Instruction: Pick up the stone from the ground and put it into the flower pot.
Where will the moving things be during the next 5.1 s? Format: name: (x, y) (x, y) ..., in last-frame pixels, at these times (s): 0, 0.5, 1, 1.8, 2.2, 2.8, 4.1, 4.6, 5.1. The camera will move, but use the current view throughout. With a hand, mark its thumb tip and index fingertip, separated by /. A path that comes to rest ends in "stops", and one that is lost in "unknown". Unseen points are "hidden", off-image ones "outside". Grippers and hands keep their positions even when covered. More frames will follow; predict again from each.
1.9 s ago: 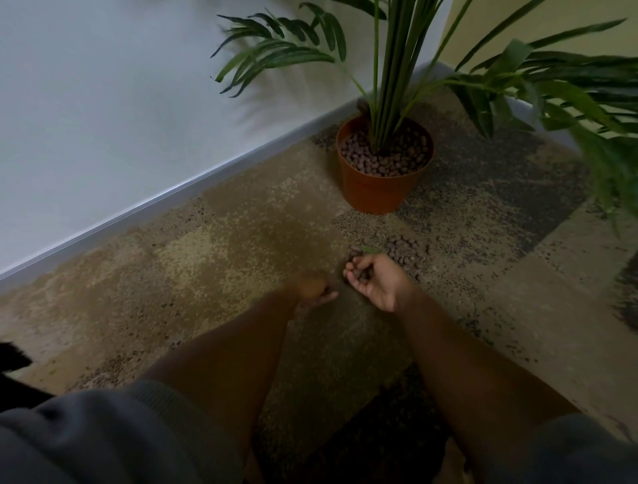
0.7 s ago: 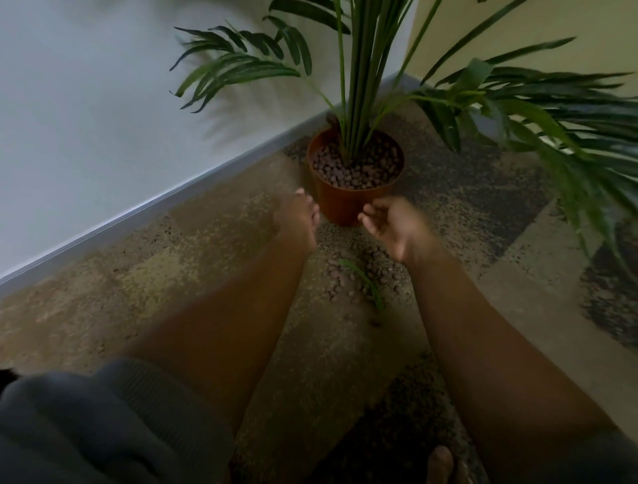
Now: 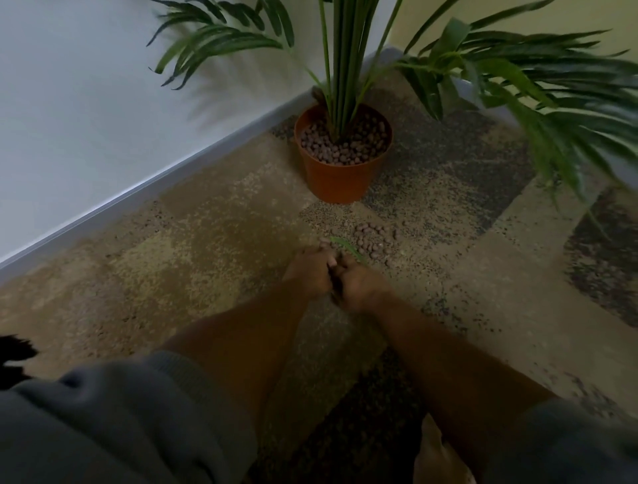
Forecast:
handful of brown pebbles: (334, 267) (333, 278) (336, 281) hidden hidden (358, 286) (350, 146) hidden hidden
left hand: (337, 274)/(334, 270) (334, 287)/(336, 277) (342, 290)/(340, 286) (334, 283)/(334, 277) (329, 272)/(331, 269) (328, 275)/(333, 267) (323, 125)/(334, 125) (302, 195)/(301, 191) (333, 254)/(332, 233)
right hand: (333, 293)/(330, 261) (347, 339)/(344, 333) (355, 377)/(347, 337) (345, 344)/(341, 339) (345, 321)/(340, 318) (349, 274)/(348, 275) (377, 129)/(364, 125) (378, 195)/(369, 193) (342, 254)/(341, 256)

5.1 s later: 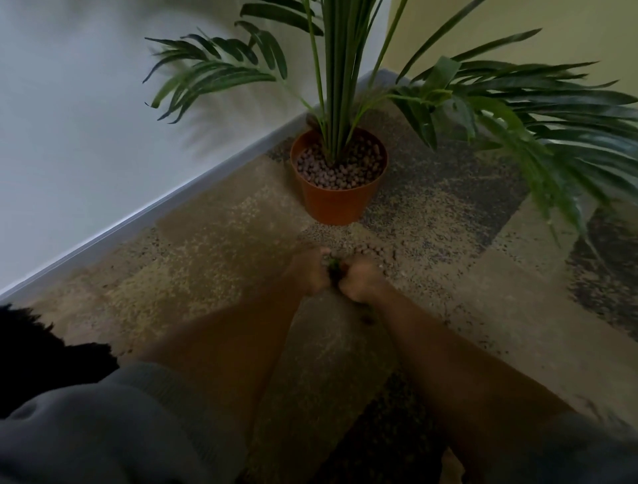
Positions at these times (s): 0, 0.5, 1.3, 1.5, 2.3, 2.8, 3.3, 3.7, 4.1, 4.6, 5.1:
handful of brown pebbles: (334, 280) (327, 282) (322, 293) (323, 291) (318, 295) (332, 267) (321, 172) hidden hidden hidden hidden
left hand: (333, 278)/(331, 256) (324, 297)/(317, 265) (321, 303)/(320, 295) (319, 296)/(318, 294) (308, 294)/(313, 296) (280, 251)/(286, 253) (287, 159)/(302, 156) (277, 168)/(290, 166) (297, 255)/(300, 259) (299, 307)/(303, 309) (347, 339)/(345, 301)
right hand: (342, 278)/(341, 280) (340, 285)/(337, 275) (328, 309)/(326, 296) (325, 299)/(323, 291) (320, 292)/(319, 294) (325, 257)/(323, 258) (344, 159)/(327, 152) (348, 167)/(341, 167) (337, 245)/(331, 240) (361, 311)/(356, 296) (365, 333)/(358, 304)

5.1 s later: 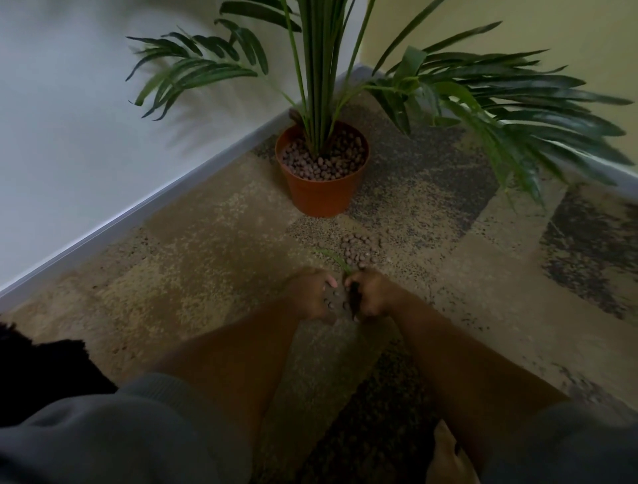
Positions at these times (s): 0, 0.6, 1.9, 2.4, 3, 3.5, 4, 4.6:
handful of brown pebbles: (339, 298) (340, 295) (324, 189) hidden hidden hidden hidden hidden
left hand: (337, 324)/(335, 288) (331, 302)/(330, 301) (291, 185)/(302, 174) (294, 136)/(304, 138) (297, 233)/(303, 229) (339, 240)/(340, 226) (368, 253)/(354, 229) (356, 272)/(354, 247)
right hand: (354, 318)/(347, 291) (338, 314)/(335, 278) (350, 169)/(335, 168) (346, 135)/(335, 134) (352, 245)/(347, 249) (366, 250)/(388, 253) (378, 238)/(388, 229) (352, 247)/(353, 251)

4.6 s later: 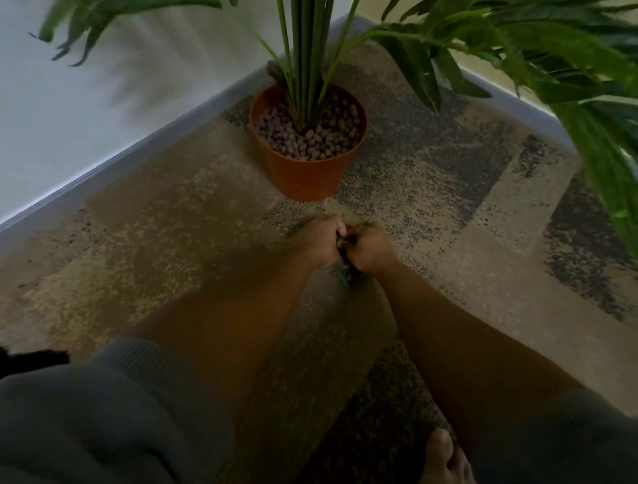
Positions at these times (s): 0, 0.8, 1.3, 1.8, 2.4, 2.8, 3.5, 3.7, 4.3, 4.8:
handful of brown pebbles: (344, 242) (343, 250) (334, 244) (325, 248) (361, 173) hidden hidden hidden hidden hidden
left hand: (347, 268)/(344, 238) (343, 256)/(338, 252) (333, 232)/(341, 230) (319, 234)/(324, 233) (260, 175)/(227, 167) (258, 119)/(271, 119) (306, 232)/(300, 223) (340, 254)/(320, 234) (347, 292)/(330, 256) (333, 297)/(332, 272)
right hand: (342, 238)/(342, 242) (340, 250)/(339, 247) (345, 232)/(341, 234) (336, 231)/(337, 234) (370, 151)/(354, 147) (379, 102)/(353, 119) (373, 209)/(370, 223) (363, 216)/(375, 214) (339, 245)/(339, 248) (346, 283)/(337, 270)

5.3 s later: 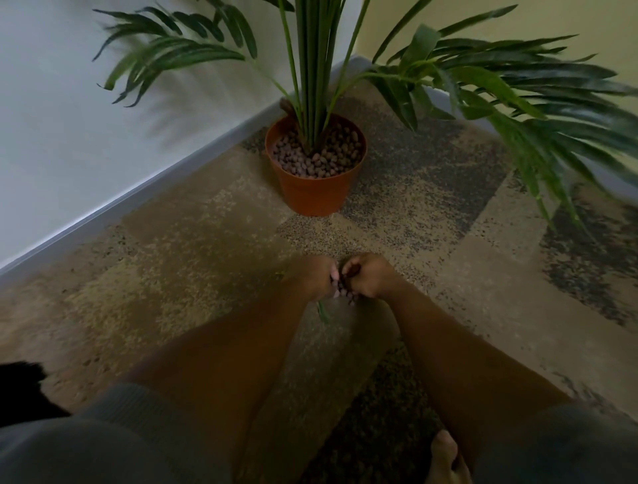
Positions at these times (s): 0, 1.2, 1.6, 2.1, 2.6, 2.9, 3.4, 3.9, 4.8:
handful of brown pebbles: (343, 281) (340, 238) (342, 158) hidden hidden hidden hidden hidden hidden
handful of brown pebbles: hidden (345, 290) (345, 290) (345, 290) (345, 290) (345, 290) (342, 289) (343, 287) (327, 277)
left hand: (338, 292)/(336, 281) (312, 233)/(317, 229) (267, 163)/(284, 153) (268, 149)/(290, 154) (311, 234)/(317, 236) (327, 273)/(336, 260) (340, 313)/(335, 277) (333, 286)/(334, 281) (331, 269)/(334, 267)
right hand: (352, 282)/(344, 281) (366, 226)/(361, 220) (353, 151)/(337, 142) (352, 145)/(340, 143) (341, 222)/(340, 223) (340, 298)/(351, 279) (348, 298)/(342, 286) (339, 291)/(341, 281) (351, 277)/(348, 272)

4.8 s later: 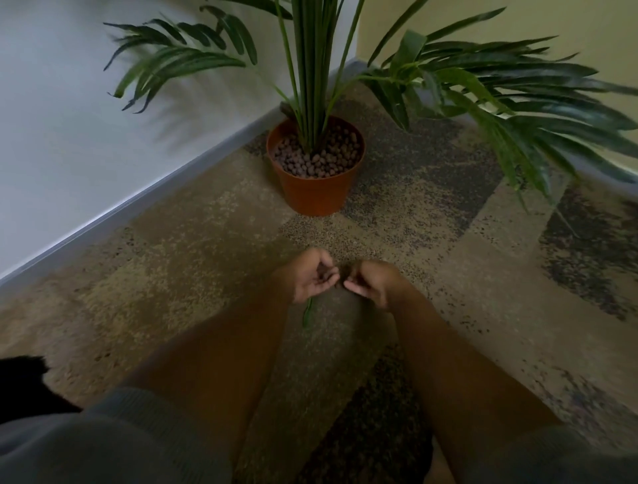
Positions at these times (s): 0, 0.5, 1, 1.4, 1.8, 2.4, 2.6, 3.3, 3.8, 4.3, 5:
narrow green leaf: (308, 311) (308, 311) (308, 311) (308, 311) (308, 311) (308, 311) (308, 311) (293, 300) (279, 270) (242, 257) (170, 268)
handful of brown pebbles: (327, 273) (332, 246) (316, 163) hidden hidden hidden hidden hidden hidden hidden hidden
few brown pebbles: hidden (339, 285) (339, 285) (339, 285) (339, 285) (339, 285) (332, 289) (327, 279) (327, 267) (309, 272) (261, 273)
left hand: (331, 266)/(334, 265) (297, 226)/(311, 227) (272, 154)/(291, 145) (278, 141)/(294, 148) (274, 200)/(285, 194) (301, 280)/(300, 287) (316, 281)/(308, 287) (308, 294)/(304, 300) (300, 273)/(303, 275) (262, 265)/(265, 266) (228, 279)/(232, 280)
right hand: (351, 275)/(348, 270) (355, 232)/(347, 228) (351, 145)/(335, 144) (339, 137)/(329, 138) (335, 180)/(328, 178) (334, 280)/(344, 281) (331, 291)/(344, 287) (336, 283)/(337, 277) (324, 259)/(325, 255) (317, 270)/(316, 264) (276, 272)/(274, 268)

